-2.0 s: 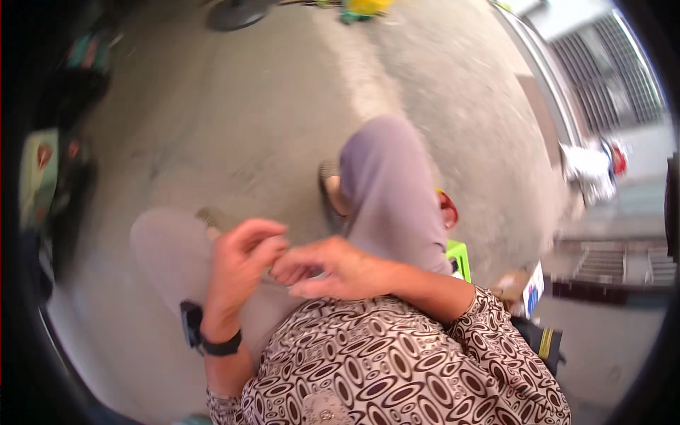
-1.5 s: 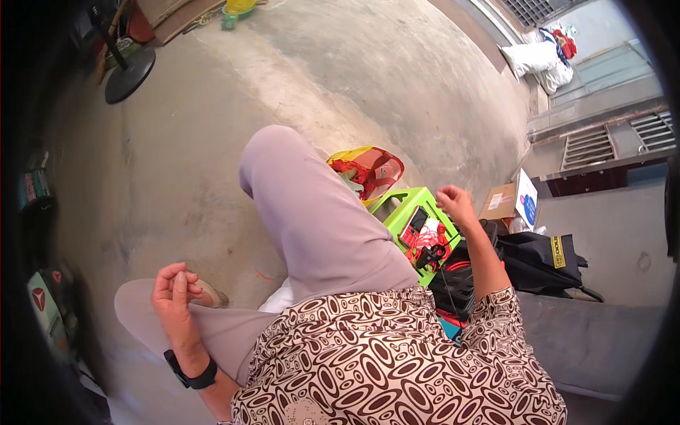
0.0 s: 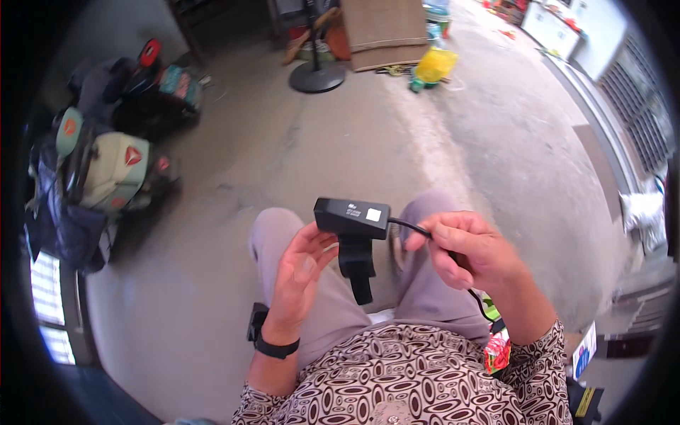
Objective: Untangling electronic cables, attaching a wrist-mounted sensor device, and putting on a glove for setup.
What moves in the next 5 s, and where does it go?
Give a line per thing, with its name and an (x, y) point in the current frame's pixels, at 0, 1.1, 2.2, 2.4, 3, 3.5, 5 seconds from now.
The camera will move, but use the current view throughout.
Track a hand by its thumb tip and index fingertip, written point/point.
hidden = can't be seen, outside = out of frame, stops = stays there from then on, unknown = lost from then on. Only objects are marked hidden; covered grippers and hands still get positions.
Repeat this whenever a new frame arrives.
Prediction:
black wrist sensor with strap and cable: (352, 221) (380, 272) (398, 295) (397, 278) (374, 287) (399, 273) (410, 231)
left hand: (320, 256)/(326, 224) (377, 299)/(366, 259) (386, 336)/(381, 333) (394, 332)/(390, 329) (354, 278)/(361, 280) (381, 267)/(383, 257) (396, 243)/(397, 240)
right hand: (440, 224)/(414, 243) (317, 255)/(314, 254) (307, 277)/(308, 275) (310, 269)/(312, 267) (386, 349)/(376, 337) (400, 254)/(387, 238) (434, 229)/(439, 225)

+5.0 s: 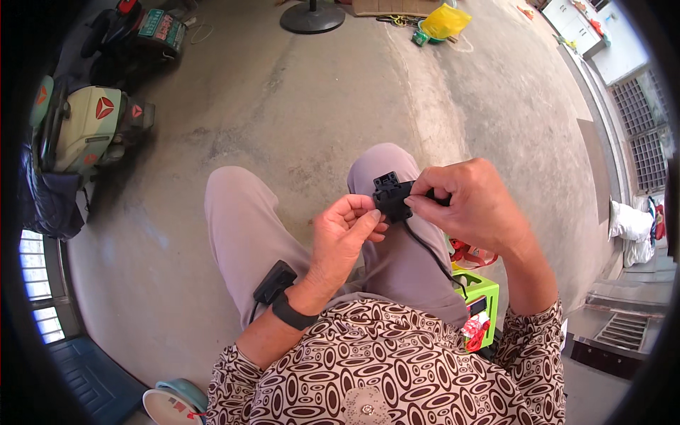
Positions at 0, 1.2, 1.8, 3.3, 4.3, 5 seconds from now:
black wrist sensor with strap and cable: (392, 198) (389, 199) (388, 200) (393, 195) (402, 196) (405, 205)
left hand: (374, 209)/(376, 205) (375, 201)/(373, 198) (387, 213)/(378, 199) (389, 211)/(387, 193) (383, 216)/(387, 197) (382, 219)/(388, 210)
right hand: (421, 202)/(428, 197) (407, 201)/(413, 198) (407, 194)/(416, 192) (398, 193)/(410, 191) (409, 232)/(401, 207) (391, 215)/(402, 187)

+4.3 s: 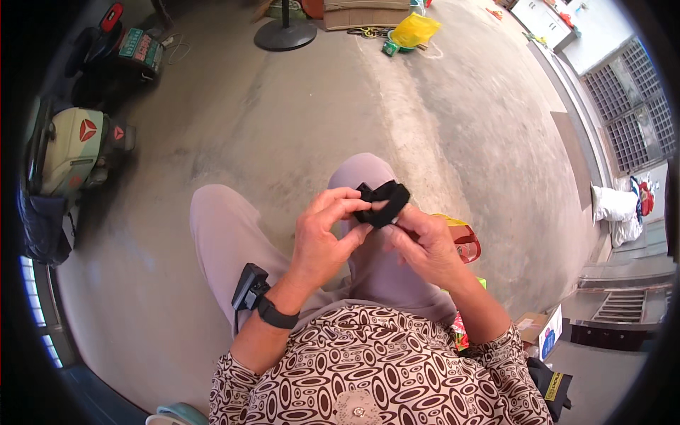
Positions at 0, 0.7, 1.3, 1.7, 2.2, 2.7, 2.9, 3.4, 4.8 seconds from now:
black wrist sensor with strap and cable: (380, 203) (384, 210) (377, 223) (372, 229) (376, 242) (344, 269) (351, 269) (346, 291) (377, 277)
left hand: (363, 224)/(366, 205) (363, 227)/(368, 217) (366, 246)/(368, 237) (363, 249)/(361, 242) (358, 268)/(361, 257) (345, 295)/(342, 276) (343, 295)/(339, 281) (348, 311)/(348, 297) (372, 307)/(366, 275)
right hand: (390, 236)/(380, 213) (371, 221)/(380, 194) (380, 222)/(360, 216) (375, 233)/(363, 210) (361, 248)/(350, 218) (327, 295)/(296, 261) (330, 282)/(302, 239) (321, 323)/(287, 253) (310, 194)/(296, 187)

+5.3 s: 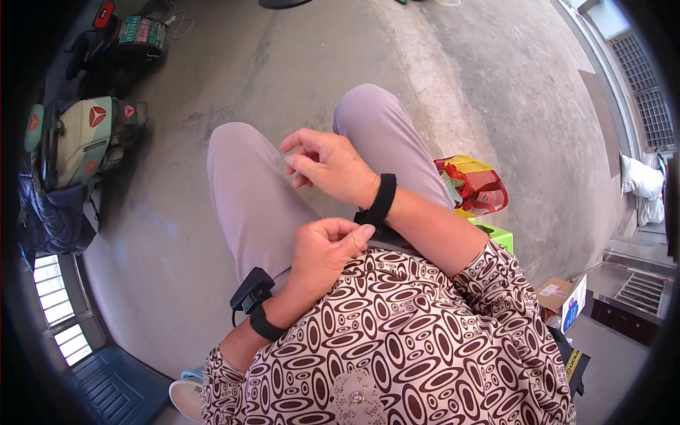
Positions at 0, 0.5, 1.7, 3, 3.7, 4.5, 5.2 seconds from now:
black wrist sensor with strap and cable: (376, 216) (379, 218) (378, 218) (412, 223) (416, 216) (420, 233) (426, 248)
left hand: (367, 229)/(364, 235) (366, 227)/(363, 231) (361, 222)/(359, 223) (396, 244)/(402, 222) (396, 252)/(415, 239) (400, 255)/(410, 201) (407, 271)/(422, 221)
right hand: (292, 159)/(285, 153) (298, 154)/(293, 146) (303, 148)/(296, 144) (322, 158)/(312, 159) (314, 161)/(307, 163) (320, 215)/(314, 207) (343, 237)/(339, 230)

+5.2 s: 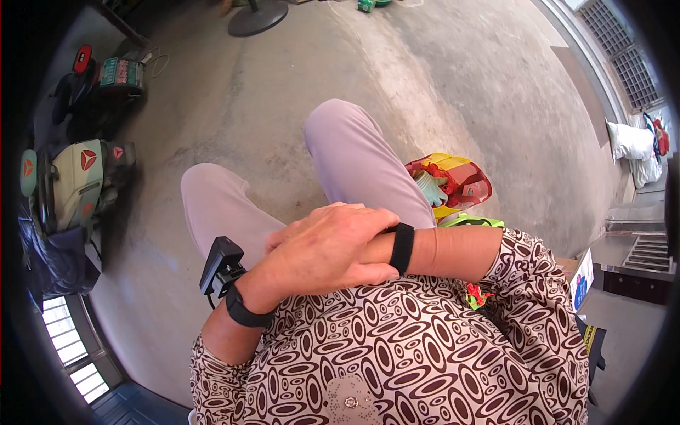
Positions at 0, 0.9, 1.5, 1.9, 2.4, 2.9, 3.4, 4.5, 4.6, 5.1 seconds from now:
black wrist sensor with strap and cable: (402, 248) (400, 245) (390, 231) (389, 237) (387, 236) (389, 235) (389, 237) stops
left hand: (386, 273)/(394, 222) (392, 271)/(387, 223) (372, 267)/(374, 255) (372, 258)/(361, 249) (381, 254)/(367, 242) (377, 251)/(372, 251) (381, 252)/(372, 255) (374, 265)/(374, 234) (376, 262)/(376, 236) (369, 266)/(380, 247)
right hand: (327, 248)/(322, 242) (246, 251)/(247, 255) (268, 187)/(262, 197) (275, 182)/(269, 191) (280, 177)/(274, 186) (278, 176)/(273, 184) (276, 182)/(271, 189) (269, 189)/(269, 194) (265, 195)/(266, 199) (259, 198)/(261, 204)

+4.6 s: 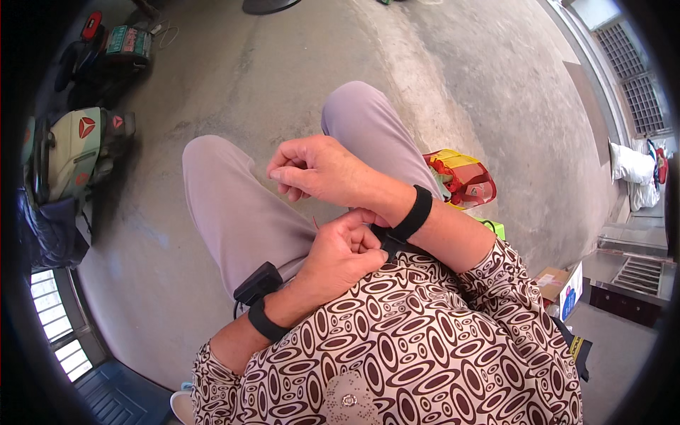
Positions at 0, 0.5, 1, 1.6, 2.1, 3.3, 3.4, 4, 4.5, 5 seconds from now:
black wrist sensor with strap and cable: (399, 229) (398, 232) (395, 227) (397, 221) (398, 221) (421, 248) (423, 250) (395, 240) (433, 217) (415, 209)
left hand: (385, 253)/(386, 226) (377, 257)/(389, 238) (376, 261)/(377, 237) (390, 246)/(393, 226) (386, 237)/(361, 237) (416, 271)/(419, 216) (417, 274)/(422, 219) (344, 197)/(363, 174) (307, 146)/(314, 146) (411, 221)/(417, 191)
right hand: (275, 174)/(275, 179) (268, 177)/(268, 183) (288, 185)/(285, 185) (281, 205)/(278, 205) (294, 124)/(290, 128) (249, 183)/(251, 166) (260, 196)/(260, 182) (308, 95)/(292, 103) (385, 77)/(370, 83) (408, 33)/(393, 28)

